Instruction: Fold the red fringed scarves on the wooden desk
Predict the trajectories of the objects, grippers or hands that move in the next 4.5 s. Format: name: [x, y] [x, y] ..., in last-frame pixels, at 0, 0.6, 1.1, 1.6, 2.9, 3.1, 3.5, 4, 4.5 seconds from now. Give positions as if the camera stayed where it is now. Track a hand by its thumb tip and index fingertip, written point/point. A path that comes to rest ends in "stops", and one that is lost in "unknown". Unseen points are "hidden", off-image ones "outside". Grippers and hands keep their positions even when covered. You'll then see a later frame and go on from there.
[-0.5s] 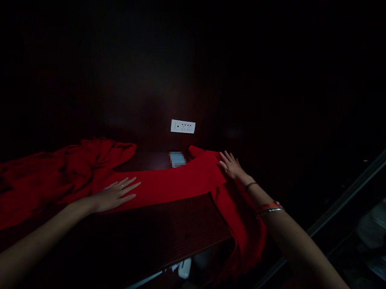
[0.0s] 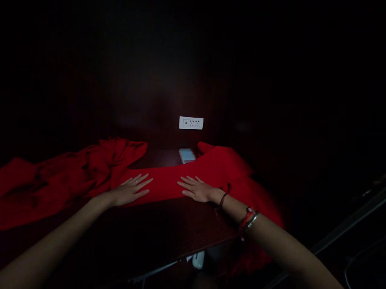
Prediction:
long red fringed scarf: [164, 183] [155, 184] [141, 183] [137, 184] [148, 184] stops
left hand: [147, 191]/[152, 179] [148, 191]/[153, 180] [130, 183]/[132, 172] [94, 170]/[81, 157] [136, 184]/[140, 173] [121, 195]/[132, 188] [115, 197]/[137, 185] [129, 188]/[140, 185] [133, 187]/[137, 185]
right hand: [184, 192]/[179, 182] [163, 203]/[160, 189] [152, 182]/[156, 171] [151, 189]/[154, 178] [160, 189]/[164, 175] unknown

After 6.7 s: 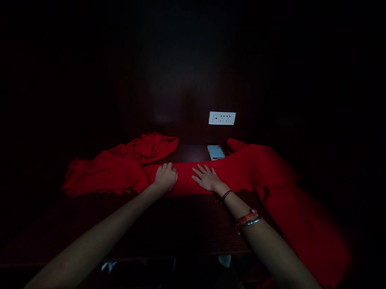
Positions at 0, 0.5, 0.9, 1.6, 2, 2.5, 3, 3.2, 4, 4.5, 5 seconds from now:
long red fringed scarf: [185, 177] [185, 178] [183, 178] [188, 178] [192, 178] [189, 178] [191, 179] [194, 179] [195, 179] [189, 180] [185, 179]
left hand: [179, 172]/[175, 171] [174, 172]/[168, 171] [169, 170]/[163, 171] [184, 177]/[179, 168] [189, 178]/[186, 168] [185, 177]/[184, 169] [186, 178]/[185, 169] [188, 184]/[187, 173] [183, 184]/[184, 173] [184, 167]/[184, 164] [186, 165]/[188, 160]

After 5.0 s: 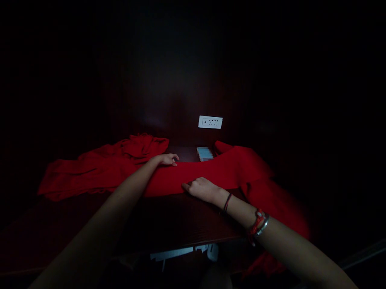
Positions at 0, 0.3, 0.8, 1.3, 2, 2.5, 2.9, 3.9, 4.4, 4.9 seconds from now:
long red fringed scarf: [176, 178] [172, 178] [178, 166] [213, 161] [227, 166] [230, 166] [219, 172] [180, 173] [175, 184] [175, 179]
left hand: [177, 166]/[179, 161] [176, 165]/[178, 161] [183, 148]/[184, 145] [229, 129]/[231, 126] [249, 149]/[254, 146] [259, 140]/[260, 137] [251, 148]/[252, 144] [124, 167]/[132, 156] [133, 172]/[128, 158] unknown
right hand: [191, 189]/[188, 188] [184, 184]/[182, 183] [204, 167]/[195, 158] [263, 149]/[259, 143] [272, 167]/[266, 163] [281, 165]/[274, 160] [274, 168]/[269, 168] [217, 187]/[214, 187] [217, 186]/[212, 174] [220, 185]/[215, 176]

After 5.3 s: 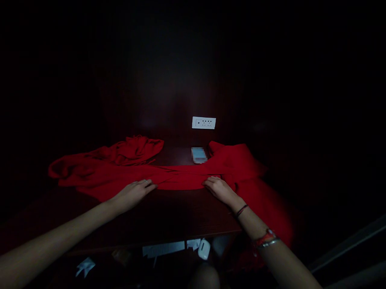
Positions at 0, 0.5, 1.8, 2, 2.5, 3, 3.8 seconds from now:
long red fringed scarf: [172, 177] [168, 184] [178, 185] [177, 184] [182, 186] [179, 179] [182, 175]
left hand: [145, 192]/[156, 188] [121, 183]/[134, 184] [175, 171]/[179, 167] [174, 165]/[178, 161] [184, 177]/[182, 180] [186, 162]/[184, 162] [163, 186]/[173, 181]
right hand: [206, 187]/[203, 186] [206, 185]/[203, 186] [231, 175]/[226, 169] [233, 172]/[226, 166] [229, 180]/[222, 175] [211, 157]/[210, 156] [227, 185]/[222, 180]

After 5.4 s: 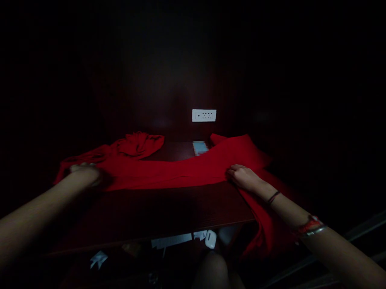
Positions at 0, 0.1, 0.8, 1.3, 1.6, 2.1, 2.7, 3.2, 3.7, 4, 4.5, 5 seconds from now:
long red fringed scarf: [175, 173] [172, 174] [165, 174] [159, 170] [163, 175] [165, 167] [162, 168] [162, 170] [166, 174] [165, 174] [165, 175] [167, 173]
left hand: [111, 175]/[107, 172] [129, 174]/[132, 164] [131, 174]/[144, 168] [102, 155]/[110, 153] [134, 187]/[146, 175] [172, 179]/[182, 177] [177, 175]/[179, 177] [179, 179]/[182, 181] [196, 180]/[200, 180] [192, 179]/[197, 180] [191, 179]/[196, 179] [198, 180]/[199, 176]
right hand: [230, 175]/[228, 175] [225, 178]/[220, 175] [194, 176]/[193, 173] [202, 156]/[198, 154] [201, 183]/[198, 183] [202, 177]/[199, 176] [200, 174]/[200, 175] [218, 171]/[216, 170] [222, 168]/[221, 169] [229, 170]/[226, 169] [241, 170]/[234, 167] [248, 162]/[246, 163]

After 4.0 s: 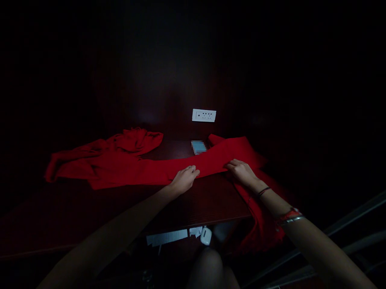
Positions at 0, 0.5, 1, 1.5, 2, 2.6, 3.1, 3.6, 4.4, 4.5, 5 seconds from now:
long red fringed scarf: [166, 171] [165, 172] [168, 170] [172, 171] [172, 171] [172, 172] [172, 169] [165, 171] [172, 164] stops
left hand: [192, 177]/[197, 178] [191, 177]/[196, 178] [198, 178]/[198, 175] [223, 165]/[225, 164] [224, 169]/[226, 168] [229, 178]/[222, 169] [205, 168]/[204, 161] [156, 165]/[157, 160] [162, 168]/[164, 168] stops
right hand: [228, 169]/[225, 168] [240, 170]/[232, 167] [247, 162]/[244, 163] [242, 164]/[241, 162] [245, 163]/[245, 164] [245, 168]/[241, 166] [227, 162]/[228, 149] [175, 174]/[175, 165] [184, 172]/[183, 173] [184, 169]/[185, 171] [186, 163]/[186, 165]

